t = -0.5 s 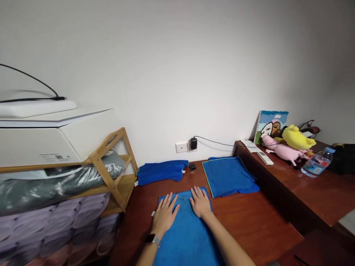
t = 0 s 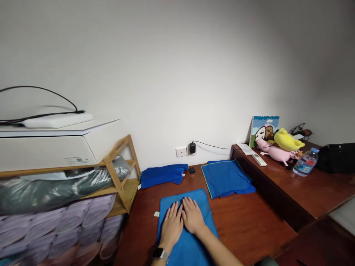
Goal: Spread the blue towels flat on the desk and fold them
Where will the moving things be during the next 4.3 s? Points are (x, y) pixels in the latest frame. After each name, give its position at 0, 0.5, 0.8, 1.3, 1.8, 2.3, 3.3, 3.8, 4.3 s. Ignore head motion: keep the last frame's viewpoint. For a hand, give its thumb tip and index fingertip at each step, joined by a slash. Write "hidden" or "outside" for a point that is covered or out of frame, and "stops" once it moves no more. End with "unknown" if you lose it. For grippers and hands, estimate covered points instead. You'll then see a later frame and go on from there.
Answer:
left hand: (180, 213)/(181, 203) (174, 227)/(174, 214) (177, 247)/(176, 230) (184, 256)/(185, 238) outside/(169, 246) (170, 245)/(166, 229) (178, 243)/(181, 226) (166, 242)/(166, 225) (175, 207)/(171, 198)
right hand: (184, 208)/(184, 197) (199, 212)/(199, 202) (194, 236)/(194, 220) (189, 247)/(189, 229) (208, 237)/(208, 221) (206, 222)/(209, 210) (185, 238)/(183, 222) (205, 223)/(205, 209) (190, 199)/(192, 190)

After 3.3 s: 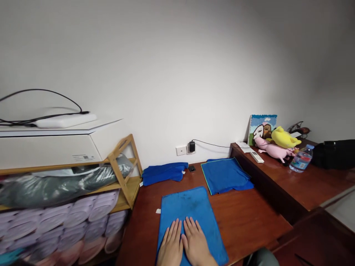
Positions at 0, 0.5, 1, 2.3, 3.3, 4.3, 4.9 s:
left hand: (179, 237)/(181, 221) (166, 236)/(167, 220) (176, 204)/(172, 195) (178, 251)/(178, 233) outside/(176, 246) (173, 211)/(171, 202) (163, 264)/(161, 245)
right hand: (185, 232)/(183, 218) (204, 218)/(204, 206) (190, 196)/(192, 188) (192, 242)/(192, 225) (210, 242)/(210, 226) (198, 202)/(198, 192) (212, 233)/(212, 219)

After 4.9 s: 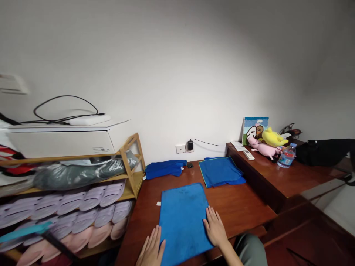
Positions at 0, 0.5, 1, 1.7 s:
light blue towel with white tag: (185, 220) (185, 219) (188, 211) (218, 177)
left hand: (163, 242)/(161, 228) (162, 196)/(162, 197) (173, 186)/(171, 190) (203, 157)/(203, 157)
right hand: (205, 218)/(206, 208) (200, 186)/(200, 185) (205, 179)/(206, 184) (228, 155)/(227, 153)

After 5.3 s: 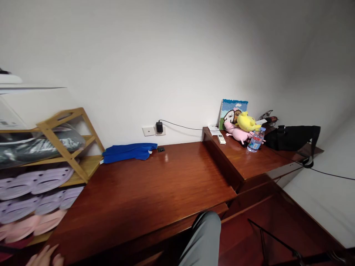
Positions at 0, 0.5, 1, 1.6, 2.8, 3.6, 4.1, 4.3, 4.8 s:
dark blue towel with green trim: (129, 152) (129, 152) (129, 152) (125, 155) (120, 190) (107, 207) (79, 201) (54, 192) (79, 189)

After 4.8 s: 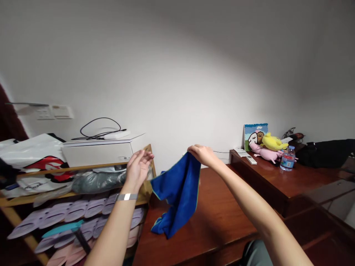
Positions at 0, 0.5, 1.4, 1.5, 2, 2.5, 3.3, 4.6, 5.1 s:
dark blue towel with green trim: (179, 192) (190, 193) (179, 176) (170, 167) (156, 198) (189, 215) (193, 231) (196, 229) (195, 221)
left hand: (148, 153)/(146, 153) (185, 178)/(189, 177) (139, 145)/(136, 143) (133, 130)/(130, 129) (202, 142)/(204, 141) (173, 225)/(175, 220) (163, 237)/(165, 231) (159, 203)/(157, 204) (160, 195)/(160, 193)
right hand: (189, 153)/(186, 153) (188, 145)/(184, 145) (201, 130)/(198, 131) (201, 126)/(200, 128) (200, 168)/(200, 169) (234, 216)/(231, 217) (232, 206)/(229, 203) (224, 186)/(222, 185) (223, 182)/(221, 181)

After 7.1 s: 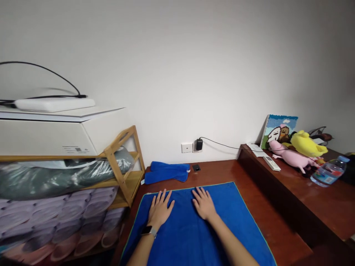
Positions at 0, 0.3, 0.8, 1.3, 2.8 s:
left hand: (171, 201)/(170, 191) (172, 199)/(169, 188) (156, 214)/(155, 204) outside/(141, 246) (157, 240)/(156, 224)
right hand: (195, 199)/(194, 190) (201, 193)/(203, 185) (229, 190)/(232, 183) (230, 234)/(230, 219) (227, 212)/(228, 201)

